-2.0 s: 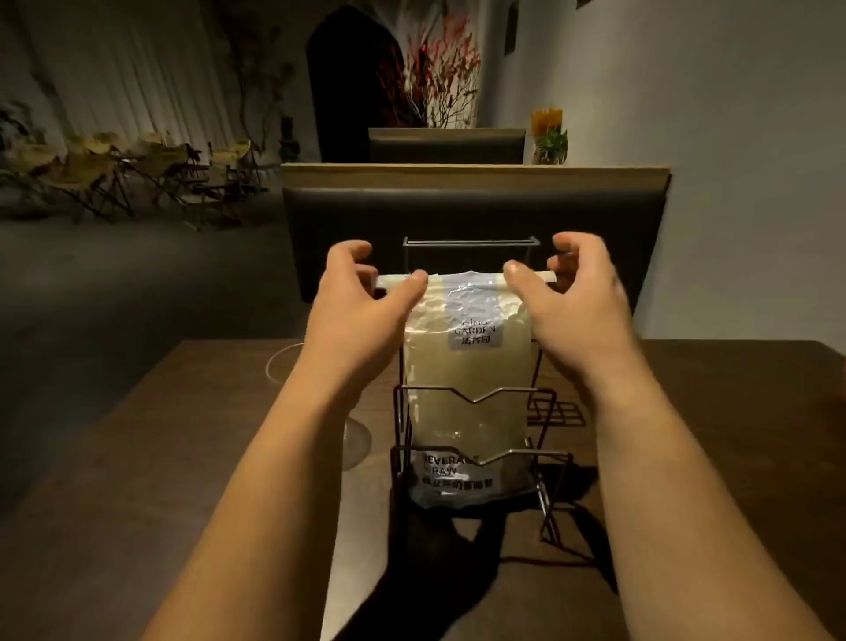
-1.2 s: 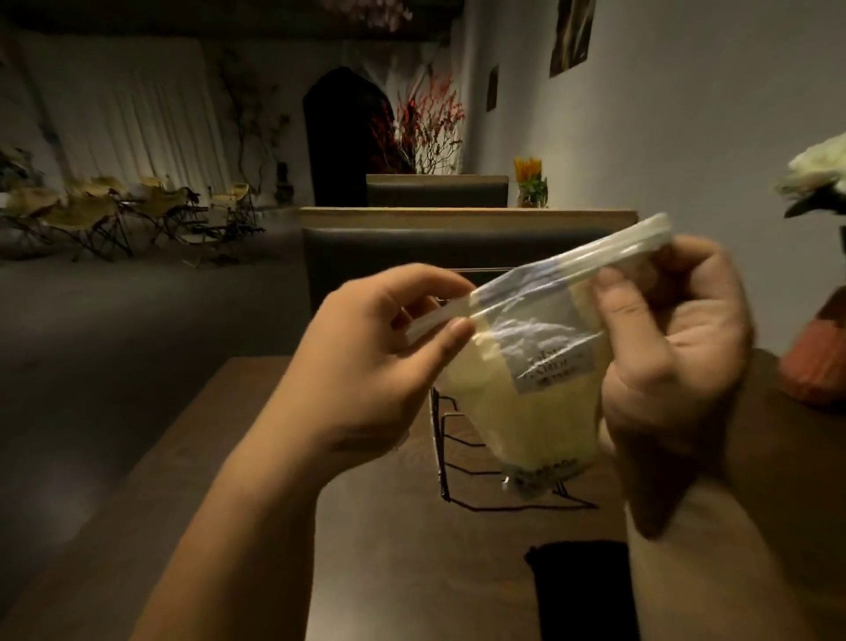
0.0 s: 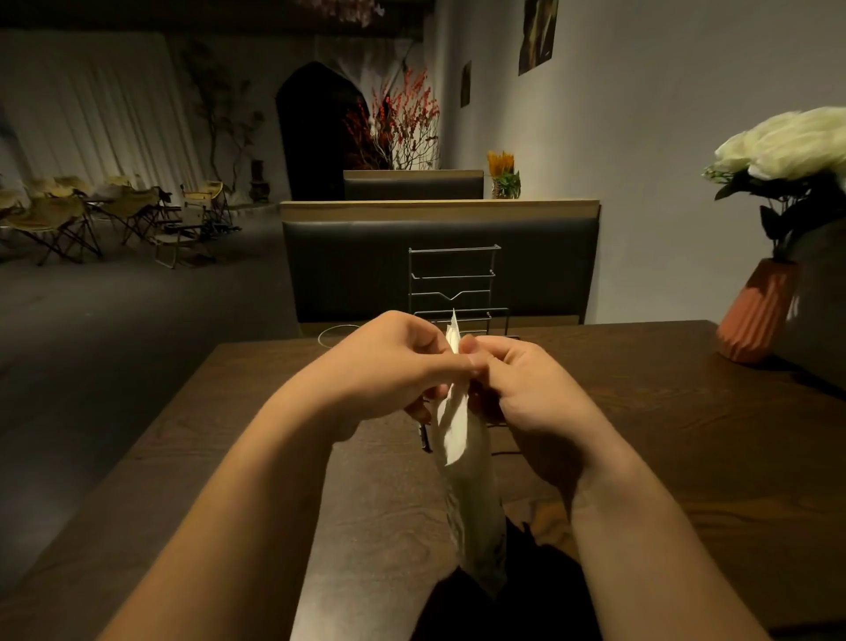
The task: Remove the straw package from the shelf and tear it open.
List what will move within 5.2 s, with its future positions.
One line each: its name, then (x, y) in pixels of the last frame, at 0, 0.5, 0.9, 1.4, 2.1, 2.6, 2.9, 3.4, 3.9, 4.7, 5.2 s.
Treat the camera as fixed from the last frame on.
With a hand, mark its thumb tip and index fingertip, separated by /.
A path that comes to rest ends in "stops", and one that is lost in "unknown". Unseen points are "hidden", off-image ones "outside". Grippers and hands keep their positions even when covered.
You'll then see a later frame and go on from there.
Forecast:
plastic straw package: (471, 469) (475, 435) (497, 434) (480, 446) (552, 508) (571, 505) (579, 503) (554, 491) (539, 484) (519, 445) (493, 426)
left hand: (482, 356)/(462, 382) (473, 348)/(464, 367) (498, 352)/(493, 365) (436, 359)/(433, 367) (405, 494)/(412, 499) (430, 497)/(441, 504) (426, 470)/(423, 470) (466, 456)/(471, 475) (465, 452)/(460, 449) (469, 432)/(471, 421) (467, 420)/(455, 401)
right hand: (456, 342)/(433, 362) (458, 333)/(444, 360) (482, 336)/(475, 361) (463, 325)/(469, 356) (409, 485)/(446, 485) (438, 497)/(454, 489) (440, 499)/(462, 487) (460, 452)/(464, 472) (463, 420)/(472, 437) (494, 480)/(488, 407) (495, 465)/(505, 415)

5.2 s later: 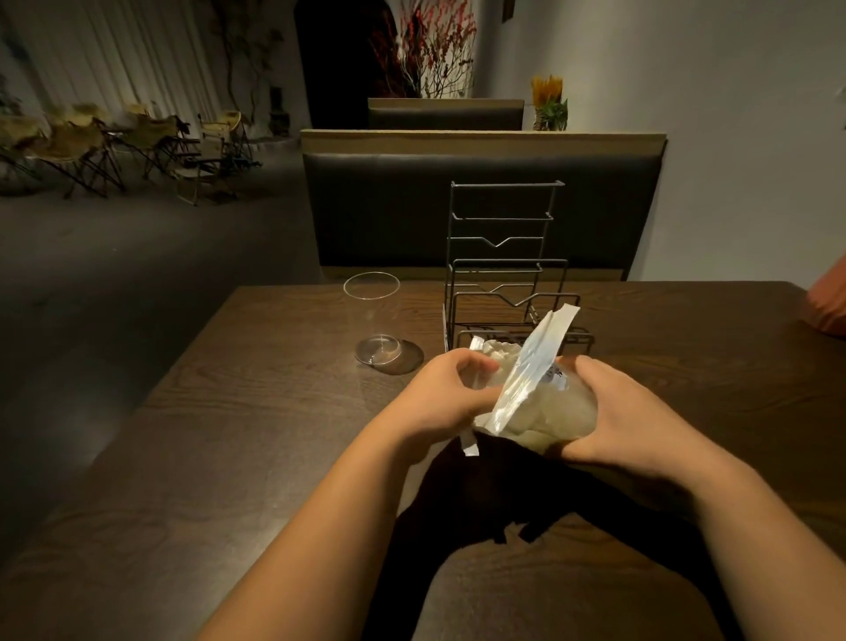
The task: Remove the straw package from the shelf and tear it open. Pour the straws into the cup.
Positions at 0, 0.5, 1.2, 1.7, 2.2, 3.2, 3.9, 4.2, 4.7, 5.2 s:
plastic straw package: (549, 403) (556, 408) (561, 416) (561, 375) (539, 340) (537, 353) (514, 341) (509, 340) (515, 332) (516, 329)
clear cup: (375, 320) (375, 320) (416, 434) (421, 417) (426, 409) (414, 421) (409, 414) (409, 412) stops
large bundle of translucent straws: hidden hidden hidden hidden hidden (499, 369) (476, 368) (464, 372) (453, 375) (450, 374)
left hand: (519, 395)/(502, 370) (408, 303)/(331, 269) (450, 454)/(466, 377) (466, 446)/(460, 353) (480, 434)/(454, 353) (464, 431)/(449, 342) (465, 437)/(444, 345) (466, 433)/(441, 341) (464, 433)/(437, 340) (461, 426)/(437, 338)
right hand: (548, 447)/(563, 390) (556, 458)/(556, 363) (560, 467)/(562, 362) (569, 431)/(561, 339) (557, 389)/(492, 301) (555, 399)/(489, 329) (533, 394)/(467, 316) (534, 390)/(466, 315) (532, 379)/(474, 307) (536, 377)/(475, 309)

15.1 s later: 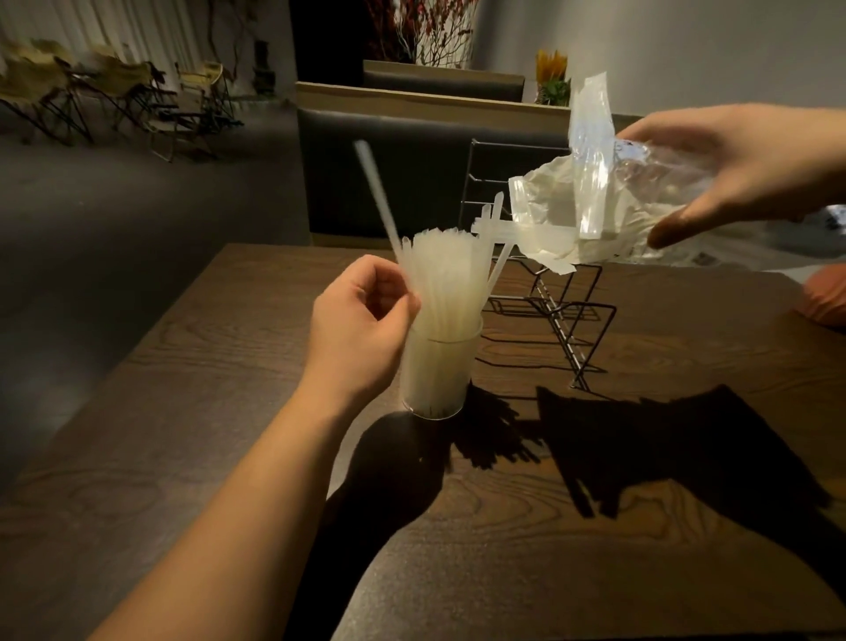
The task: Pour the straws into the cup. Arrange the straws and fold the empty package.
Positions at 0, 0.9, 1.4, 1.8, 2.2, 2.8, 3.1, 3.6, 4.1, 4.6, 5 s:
plastic straw package: (661, 205) (826, 270) (819, 330) (730, 359) (659, 443) stops
clear cup: (438, 374) (438, 374) (438, 374) (438, 374) (438, 374) (438, 374) (436, 374) (432, 371) (432, 371) (425, 384) (419, 371)
large bundle of translucent straws: (443, 317) (443, 317) (443, 317) (443, 317) (443, 317) (443, 317) (441, 318) (437, 313) (433, 314) (429, 322) (421, 313)
small bunch of translucent straws: (522, 234) hidden hidden (540, 290) (506, 269) (638, 199) (582, 186) hidden hidden hidden hidden
left hand: (417, 297)/(416, 286) (664, 299)/(675, 243) (630, 338)/(627, 339) (502, 322)/(497, 339) (489, 317)/(497, 342) (463, 275)/(458, 265) (417, 232)/(426, 241) (430, 272)/(425, 250) (470, 353)/(423, 292) (460, 364)/(423, 288) (454, 354)/(406, 294)
right hand: (649, 244)/(606, 138) (761, 324)/(682, 191) (733, 327)/(681, 244) (701, 356)/(664, 299) (596, 369)/(568, 272) (664, 99)/(633, 155) (583, 119)/(557, 162) (479, 224)/(508, 192) (430, 229)/(450, 188) (380, 288)/(454, 230) (399, 304)/(481, 212)

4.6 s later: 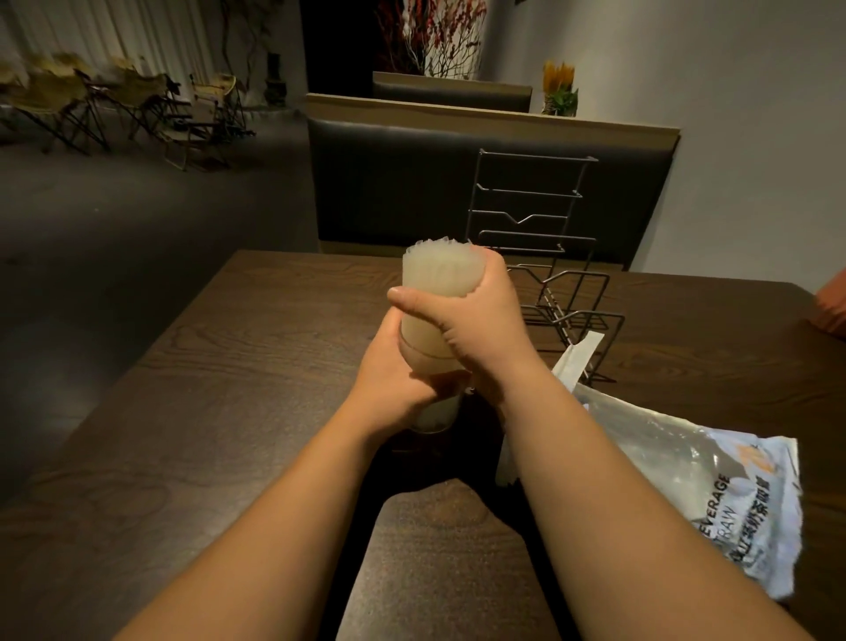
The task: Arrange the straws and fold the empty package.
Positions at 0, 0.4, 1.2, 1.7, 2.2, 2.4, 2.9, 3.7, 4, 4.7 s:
plastic straw package: (661, 463) (661, 463) (608, 430) (527, 386) (550, 351) (565, 338) (567, 341) (253, 321) (273, 347) (274, 351)
clear cup: (434, 390) (427, 377) (393, 336) (393, 336) (393, 336) (393, 336) (393, 336) (393, 336) (386, 342) (420, 377)
large bundle of translucent straws: (438, 328) (431, 319) (391, 291) (391, 291) (391, 291) (391, 291) (391, 291) (391, 291) (390, 294) (418, 317)
left hand: (468, 371)/(433, 295) (462, 360)/(415, 300) (471, 345)/(472, 377) (479, 359)/(490, 358) (503, 364)/(490, 378) (518, 386)/(496, 390) (479, 380)/(470, 385) (212, 329)/(214, 368) (254, 331)/(223, 311) (443, 373)/(420, 304)
right hand: (391, 293)/(464, 237) (409, 310)/(491, 220) (573, 380)/(584, 365) (558, 351)/(547, 354) (567, 351)/(570, 343) (582, 340)/(590, 341) (593, 334)/(599, 339) (426, 287)/(449, 272) (364, 284)/(433, 234) (361, 284)/(412, 217)

